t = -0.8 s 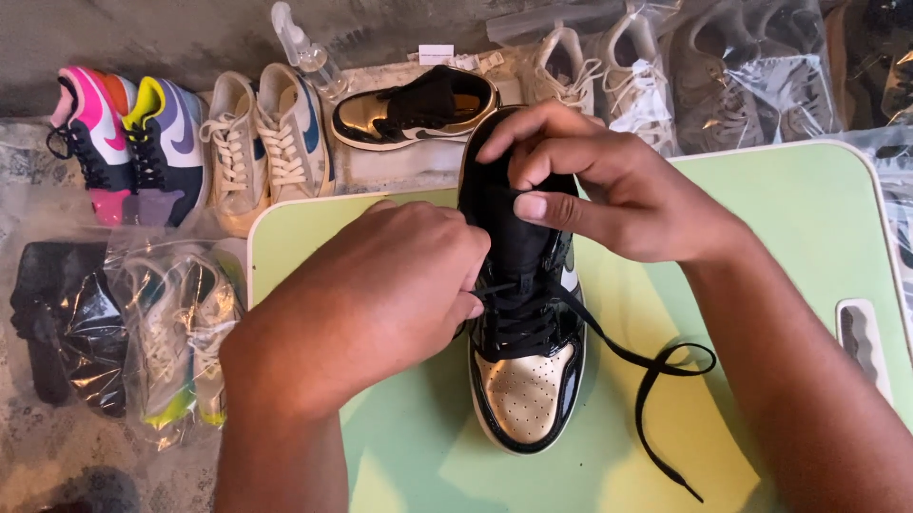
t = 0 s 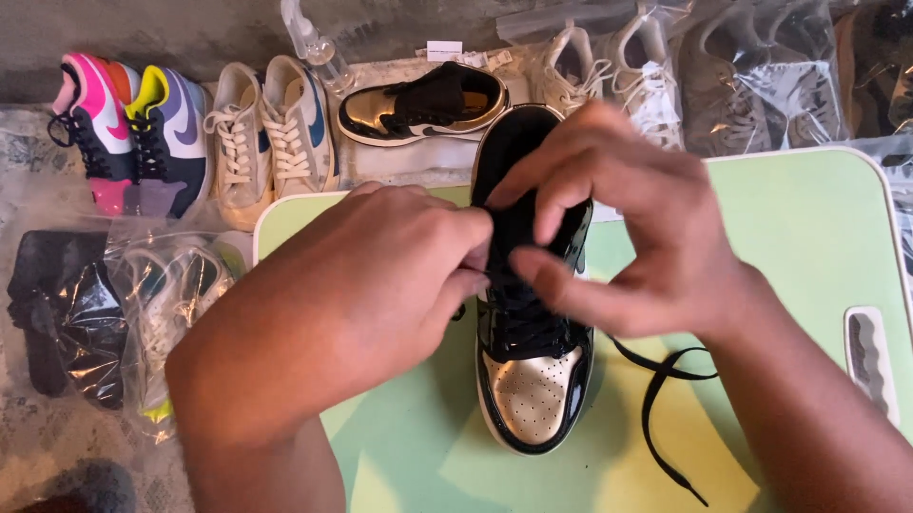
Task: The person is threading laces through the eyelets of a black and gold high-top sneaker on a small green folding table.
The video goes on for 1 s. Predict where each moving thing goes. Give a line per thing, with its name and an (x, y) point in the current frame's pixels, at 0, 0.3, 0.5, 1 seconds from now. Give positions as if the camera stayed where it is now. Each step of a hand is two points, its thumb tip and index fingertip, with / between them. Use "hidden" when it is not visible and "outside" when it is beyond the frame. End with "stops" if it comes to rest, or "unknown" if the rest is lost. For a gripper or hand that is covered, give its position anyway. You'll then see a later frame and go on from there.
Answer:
black shoelace: (521, 302) (512, 306) (551, 324) (582, 339)
left hand: (472, 284)/(445, 293) (475, 299)/(446, 305) (472, 293)/(431, 318) (443, 293)/(411, 318)
right hand: (525, 258)/(539, 243) (524, 312)/(596, 299) (579, 355)/(604, 322) (646, 386)/(661, 352)

